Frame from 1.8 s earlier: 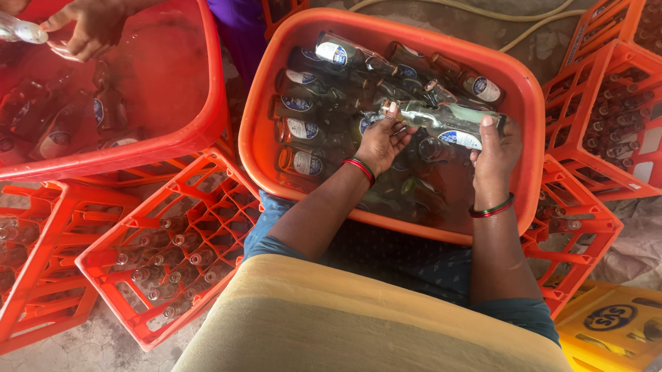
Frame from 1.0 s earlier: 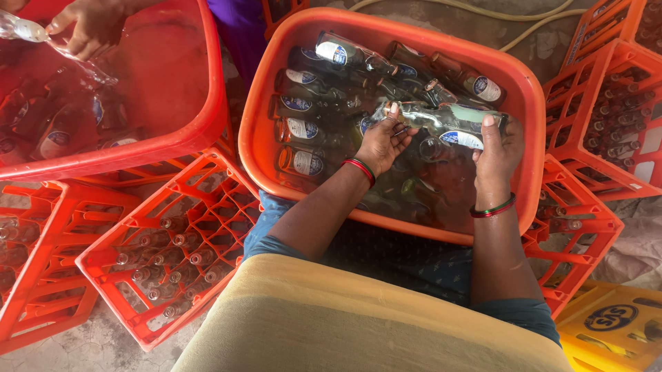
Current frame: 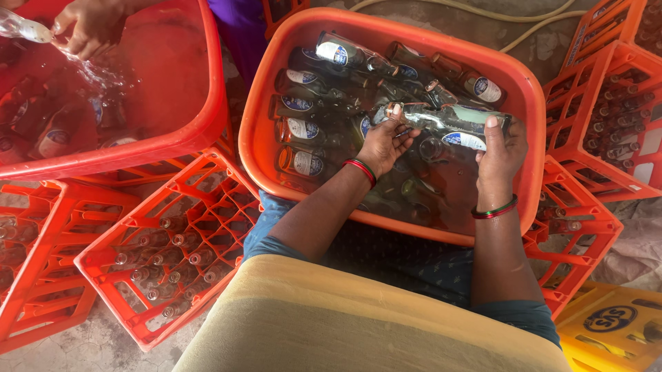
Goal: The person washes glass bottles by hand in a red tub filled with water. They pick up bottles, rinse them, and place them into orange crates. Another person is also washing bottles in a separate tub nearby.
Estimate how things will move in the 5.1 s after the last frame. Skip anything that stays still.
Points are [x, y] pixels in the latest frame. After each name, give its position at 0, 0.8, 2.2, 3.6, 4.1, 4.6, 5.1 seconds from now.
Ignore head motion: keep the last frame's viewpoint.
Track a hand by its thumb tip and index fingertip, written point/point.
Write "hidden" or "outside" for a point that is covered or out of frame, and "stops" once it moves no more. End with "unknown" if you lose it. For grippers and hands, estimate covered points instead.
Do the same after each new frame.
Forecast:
clear glass bottle with blue and white label: [454, 125] [467, 128] [471, 133] [540, 189] hidden hidden hidden
left hand: [397, 107]/[406, 121] [399, 113]/[418, 135] [406, 114]/[426, 134] [470, 138]/[471, 129] [447, 144]/[448, 134] [401, 144]/[394, 134] [415, 157]/[410, 141]
right hand: [493, 117]/[495, 118] [483, 123]/[505, 112] [480, 125]/[505, 117] [526, 184]/[541, 185] [543, 173]/[553, 175] [447, 171]/[451, 170] [439, 174]/[453, 162]

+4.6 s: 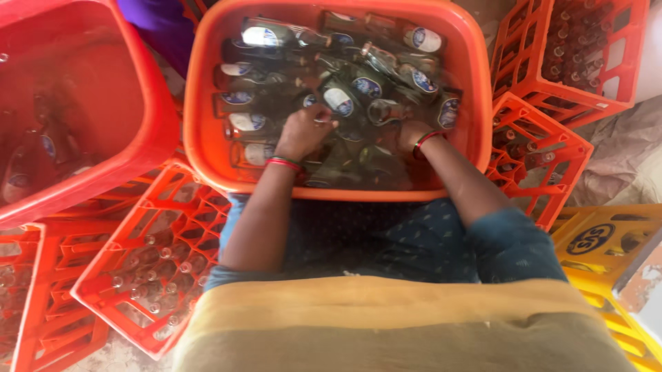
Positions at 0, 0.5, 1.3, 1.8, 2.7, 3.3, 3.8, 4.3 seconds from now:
clear glass bottle with blue and white label: [389, 113] [401, 111] [395, 131] [408, 128] [364, 105] [397, 108] [390, 108] [400, 109]
left hand: [333, 124]/[325, 115] [352, 133]/[344, 119] [343, 125]/[353, 98] [354, 128]/[365, 114] [323, 86]/[314, 83] [346, 103]/[346, 101] [336, 93]/[339, 94] [339, 104]/[343, 95]
right hand: [396, 136]/[401, 134] [390, 141]/[402, 125] [405, 132]/[412, 122] [432, 84]/[442, 86] [407, 90]/[393, 100] [434, 92]/[412, 99] [423, 93]/[412, 99] [444, 94]/[427, 104]

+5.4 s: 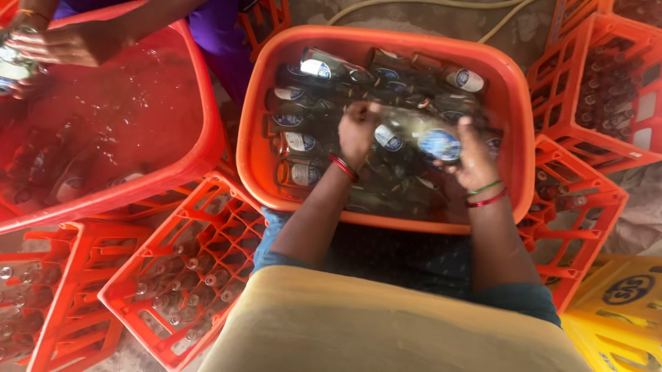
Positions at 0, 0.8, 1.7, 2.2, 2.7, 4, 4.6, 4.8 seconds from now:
clear glass bottle with blue and white label: [422, 134] [451, 123] [430, 122] [416, 121] [420, 111] [433, 107] [438, 106] [432, 108]
left hand: [381, 109]/[380, 111] [405, 118]/[407, 108] [382, 96]/[382, 96] [361, 85]/[362, 91] [352, 93]/[362, 106] [364, 97]/[371, 110] stops
right hand: [479, 116]/[457, 124] [488, 115]/[464, 122] [472, 109]/[447, 121] [463, 109]/[433, 131] [467, 105]/[452, 115] [475, 103]/[471, 108] [474, 104]/[474, 106] [463, 106]/[464, 109]

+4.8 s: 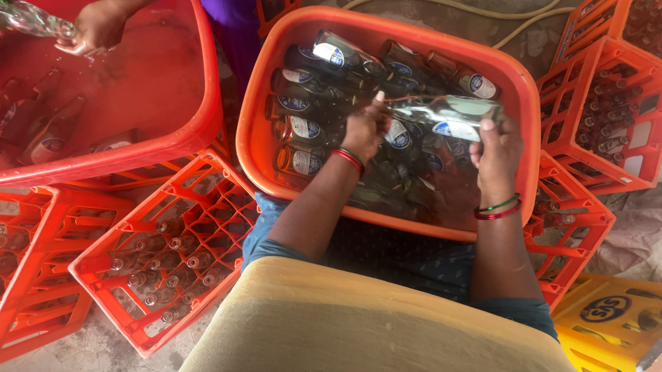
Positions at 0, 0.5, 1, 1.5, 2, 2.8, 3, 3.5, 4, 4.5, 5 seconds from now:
clear glass bottle with blue and white label: [449, 116] [401, 157] [398, 155] [398, 153] [374, 149] [408, 127] [424, 134] [439, 125] [453, 133] [461, 135] [481, 139]
left hand: [380, 94]/[383, 110] [362, 132]/[359, 134] [359, 138]/[358, 144] [354, 137]/[356, 140] [332, 125]/[335, 132] [362, 95]/[362, 96] [371, 109]/[370, 112] [378, 113]/[378, 114] [391, 121]/[400, 138] [394, 123]/[411, 148] [479, 178]/[480, 133]
right hand: [483, 118]/[481, 121] [419, 180]/[425, 160] [415, 176]/[420, 157] [416, 173]/[425, 146] [387, 173]/[397, 146] [435, 142]/[431, 126] [456, 133]/[451, 132] [462, 126]/[478, 114] [469, 127]/[489, 118] [450, 130]/[478, 117] [505, 154]/[537, 129]

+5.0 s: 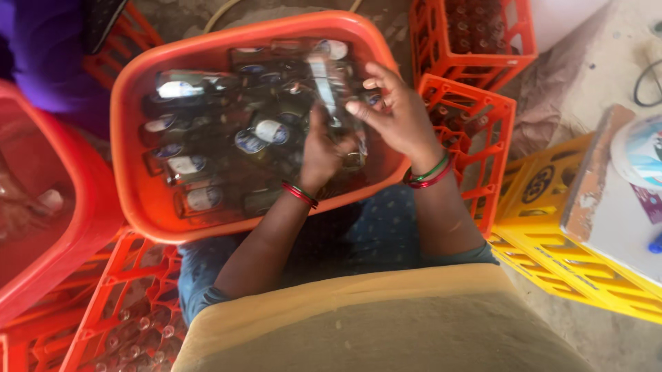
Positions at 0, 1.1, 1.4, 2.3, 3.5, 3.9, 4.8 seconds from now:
clear glass bottle with blue and white label: [333, 101] [427, 111] hidden hidden hidden hidden hidden
clear glass bottle with blue label: hidden hidden hidden hidden [313, 116] [267, 121] [328, 112]
left hand: [357, 134]/[336, 94] [281, 145]/[276, 134] [280, 147]/[273, 136] [296, 158]/[280, 141] [322, 147]/[299, 97] [262, 118]/[198, 97] [261, 122]/[263, 114]
right hand: [352, 106]/[369, 67] [416, 133]/[422, 126] [422, 98]/[427, 93] [335, 140]/[332, 112] [313, 125]/[323, 109] [314, 122]/[310, 117] [345, 87]/[335, 99]

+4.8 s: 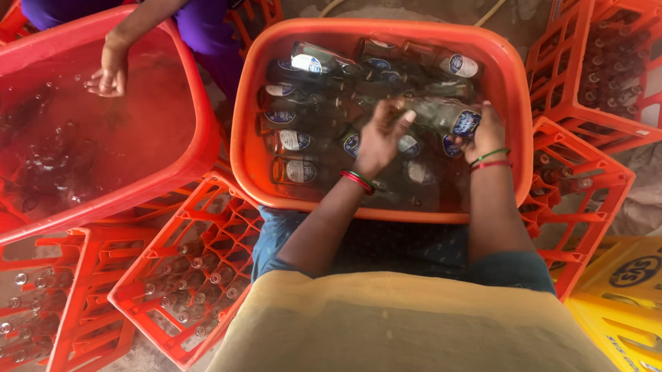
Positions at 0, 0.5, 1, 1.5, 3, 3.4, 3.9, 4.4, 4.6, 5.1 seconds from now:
clear glass bottle with blue label: [443, 117] [440, 116] [440, 120] [389, 146] [415, 106] [450, 102] [437, 100] [432, 93] [437, 97] [424, 101]
left hand: [378, 106]/[379, 99] [373, 105]/[379, 101] [379, 106]/[378, 100] [337, 100]/[349, 108] [368, 92]/[369, 93] [379, 90]/[383, 90] [390, 85]/[386, 78] [364, 88]/[355, 81] [368, 93]/[372, 86] [374, 95]/[372, 87]
right hand: [468, 99]/[450, 108] [472, 96]/[452, 105] [478, 97]/[457, 106] [413, 143]/[393, 142] [471, 100]/[458, 99] [488, 85]/[468, 95] [480, 89]/[457, 98] [489, 91]/[484, 83] [486, 100]/[488, 76] [468, 98]/[453, 93]

